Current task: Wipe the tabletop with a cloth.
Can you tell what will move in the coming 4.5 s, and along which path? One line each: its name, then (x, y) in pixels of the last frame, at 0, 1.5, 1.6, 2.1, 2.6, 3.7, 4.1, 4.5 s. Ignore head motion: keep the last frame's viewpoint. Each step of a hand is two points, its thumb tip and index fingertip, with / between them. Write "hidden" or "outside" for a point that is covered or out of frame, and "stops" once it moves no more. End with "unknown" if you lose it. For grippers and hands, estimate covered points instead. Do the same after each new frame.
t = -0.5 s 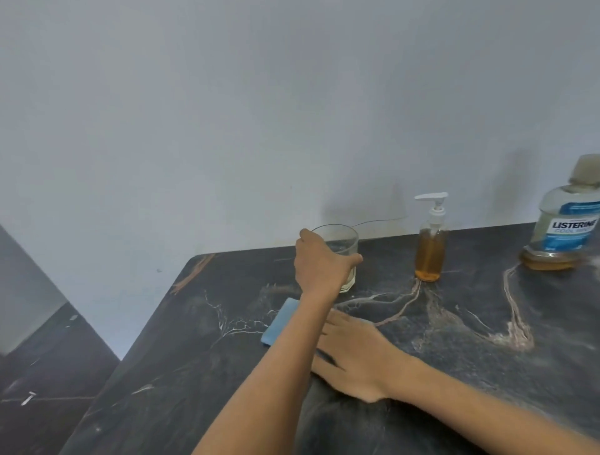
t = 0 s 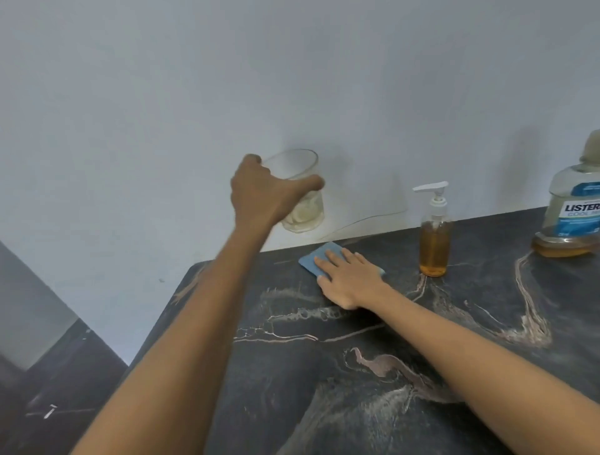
blue cloth: (337, 264) (427, 350) (458, 365) (529, 308) (525, 304) (483, 304) hidden hidden
clear drinking glass: (295, 190) (336, 250) (338, 252) (336, 258) stops
left hand: (321, 176)/(276, 168) (358, 237)/(303, 217) (359, 240)/(304, 219) (359, 246)/(300, 228) (469, 244)/(419, 230) (456, 235)/(420, 227) (460, 240)/(425, 230) (463, 241)/(396, 220)
right hand: (318, 272)/(315, 253) (422, 372)/(382, 348) (454, 386)/(408, 365) (536, 317)/(491, 300) (533, 313)/(492, 286) (471, 312)/(437, 291) unknown

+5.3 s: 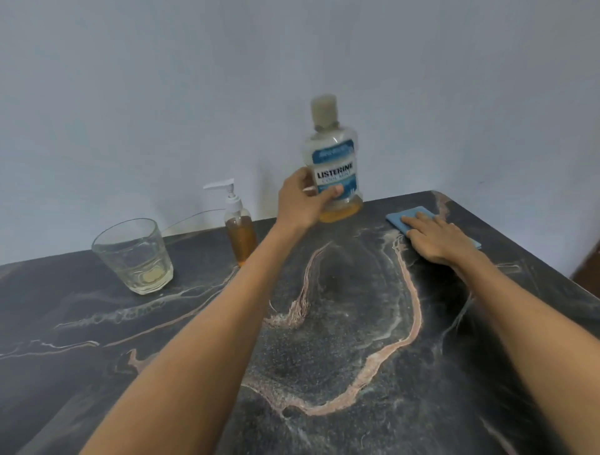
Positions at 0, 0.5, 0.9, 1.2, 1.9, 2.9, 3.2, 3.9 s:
blue cloth: (429, 229) (403, 285) (352, 221) (398, 274) (446, 256) (191, 366) outside outside
Listerine mouthwash bottle: (333, 167) (298, 135) (301, 143) (313, 160) (339, 206) (335, 225) stops
left hand: (338, 188)/(324, 175) (308, 153)/(293, 141) (310, 160)/(296, 148) (321, 177)/(309, 164) (344, 224)/(332, 208) (180, 449)/(151, 376) outside outside
right hand: (411, 228)/(403, 214) (409, 297)/(383, 275) (334, 222)/(327, 209) (400, 284)/(379, 261) (441, 262)/(422, 241) (144, 373)/(180, 333) outside outside

